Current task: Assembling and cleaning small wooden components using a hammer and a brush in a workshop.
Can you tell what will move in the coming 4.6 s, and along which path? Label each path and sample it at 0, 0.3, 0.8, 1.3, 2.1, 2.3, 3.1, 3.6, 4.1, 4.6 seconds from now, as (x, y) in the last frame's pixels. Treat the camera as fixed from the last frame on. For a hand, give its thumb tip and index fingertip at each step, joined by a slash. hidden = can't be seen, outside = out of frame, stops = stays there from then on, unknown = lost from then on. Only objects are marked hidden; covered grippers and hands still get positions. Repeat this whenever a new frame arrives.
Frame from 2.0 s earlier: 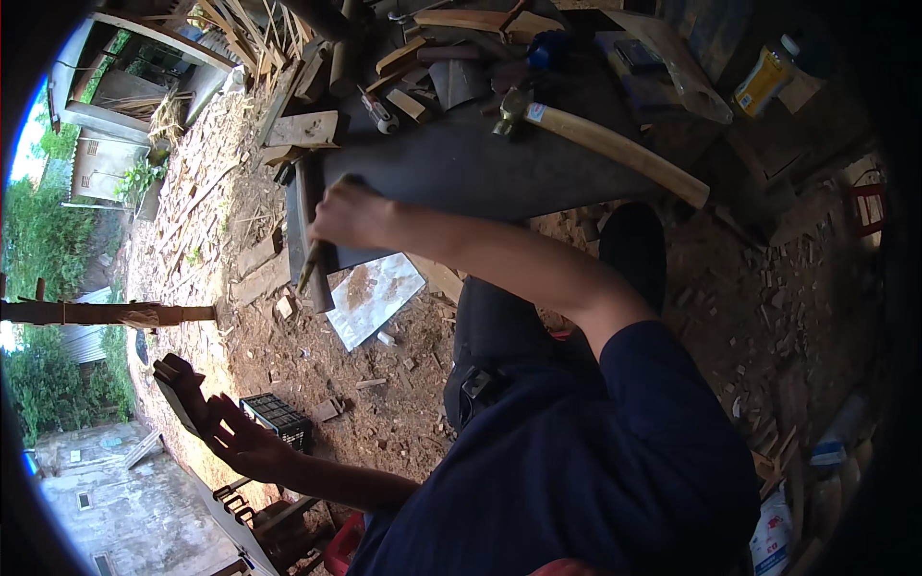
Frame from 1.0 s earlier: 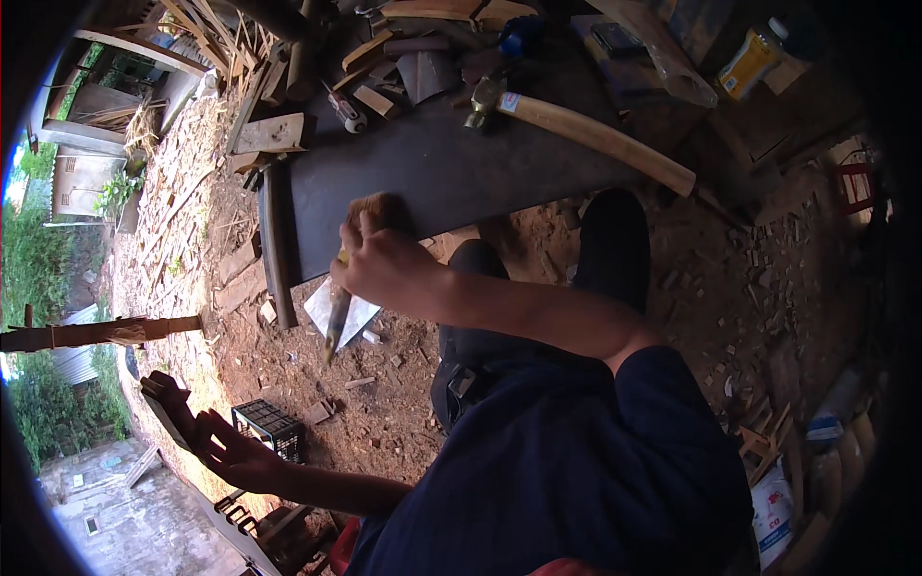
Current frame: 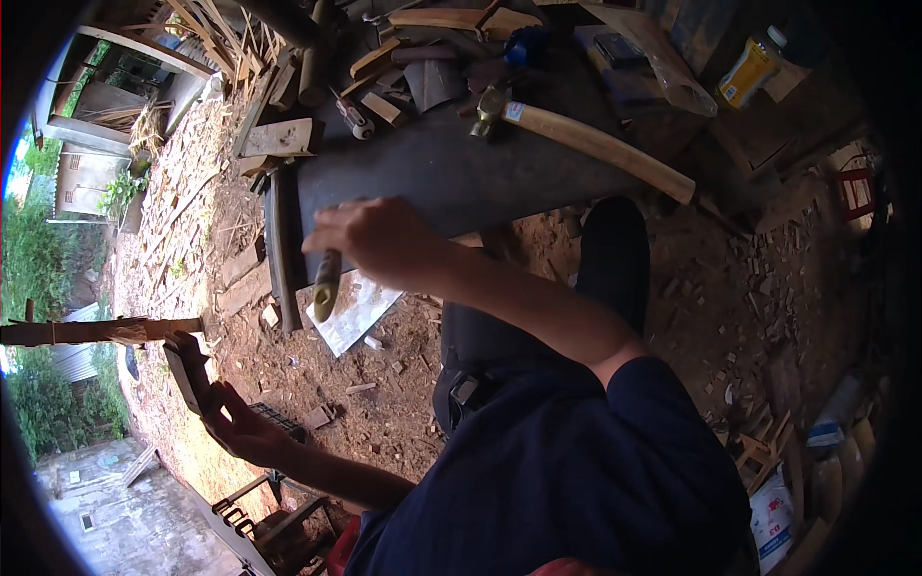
paintbrush with yellow-tipped handle: (334, 259) (340, 259) (358, 187) (297, 246) (318, 297) (301, 264) (356, 350) (408, 251) (403, 271) (432, 109)
notched wooden block assembly: (190, 373) (194, 358) (192, 371) (193, 378) (177, 414) (174, 416) (250, 286) (401, 187) (420, 179) (429, 181)
left hand: (213, 425)/(213, 394) (215, 418)/(213, 387) (213, 415)/(214, 381) (213, 428)/(211, 396) (223, 471)/(201, 429) (220, 475)/(200, 429) (248, 362)/(241, 351) (402, 242)/(351, 228) (415, 232)/(351, 208) (415, 225)/(364, 204)
right hand: (349, 233)/(328, 232) (354, 230)/(337, 231) (360, 205)/(350, 207) (310, 237)/(293, 251) (316, 293)/(315, 291) (312, 279)/(310, 276) (375, 334)/(366, 329) (406, 238)/(389, 238) (405, 249)/(394, 247) (409, 138)/(409, 128)

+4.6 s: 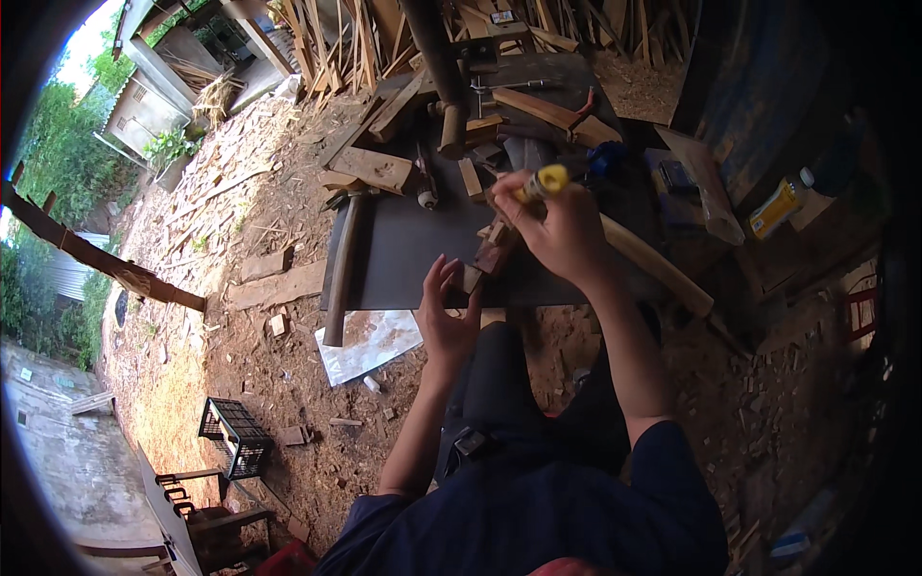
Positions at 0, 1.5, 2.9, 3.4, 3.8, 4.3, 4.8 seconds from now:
paintbrush with yellow-tipped handle: (527, 194) (508, 173) stops
notched wooden block assembly: (491, 252) (462, 238) (491, 249) (512, 245) (501, 252) stops
hammer with long pale wooden handle: (635, 249) (620, 246) (668, 260) (641, 263) (642, 260) (635, 262) (615, 257)
blue pen: hidden hidden (586, 188) (586, 188) (562, 190) (528, 193) (441, 252)
left hand: (478, 287)/(442, 255) (449, 266)/(442, 251) (477, 290)/(465, 261) (517, 245)/(510, 222) (587, 200)/(577, 187) (500, 231)/(492, 229) (427, 285)/(425, 286)
right hand: (507, 214)/(508, 205) (614, 254)/(636, 245) (691, 218)/(676, 204) (649, 227)/(645, 212) (641, 232)/(641, 212) (638, 238)/(637, 218) (634, 219)/(631, 203)

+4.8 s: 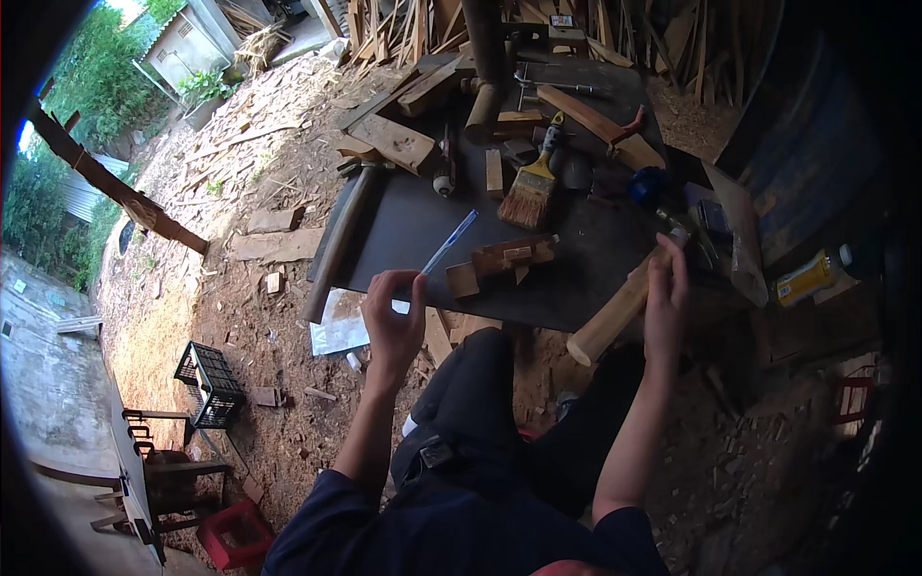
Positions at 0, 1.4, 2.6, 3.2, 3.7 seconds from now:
notched wooden block assembly: (500, 264) (422, 189) (429, 201) stops
hammer with long pale wooden handle: (634, 292) (602, 277) (629, 302) (689, 310) (698, 168)
small rectangular wooden block: (494, 171) (494, 171) (526, 271) (520, 265) (523, 263)
left hand: (423, 278)/(421, 279) (412, 208)/(395, 193) (507, 293)/(504, 279) stops
right hand: (664, 256)/(664, 237) (629, 261)/(633, 253) (577, 366)/(633, 309) (654, 413)/(645, 404) (701, 185)/(695, 186)

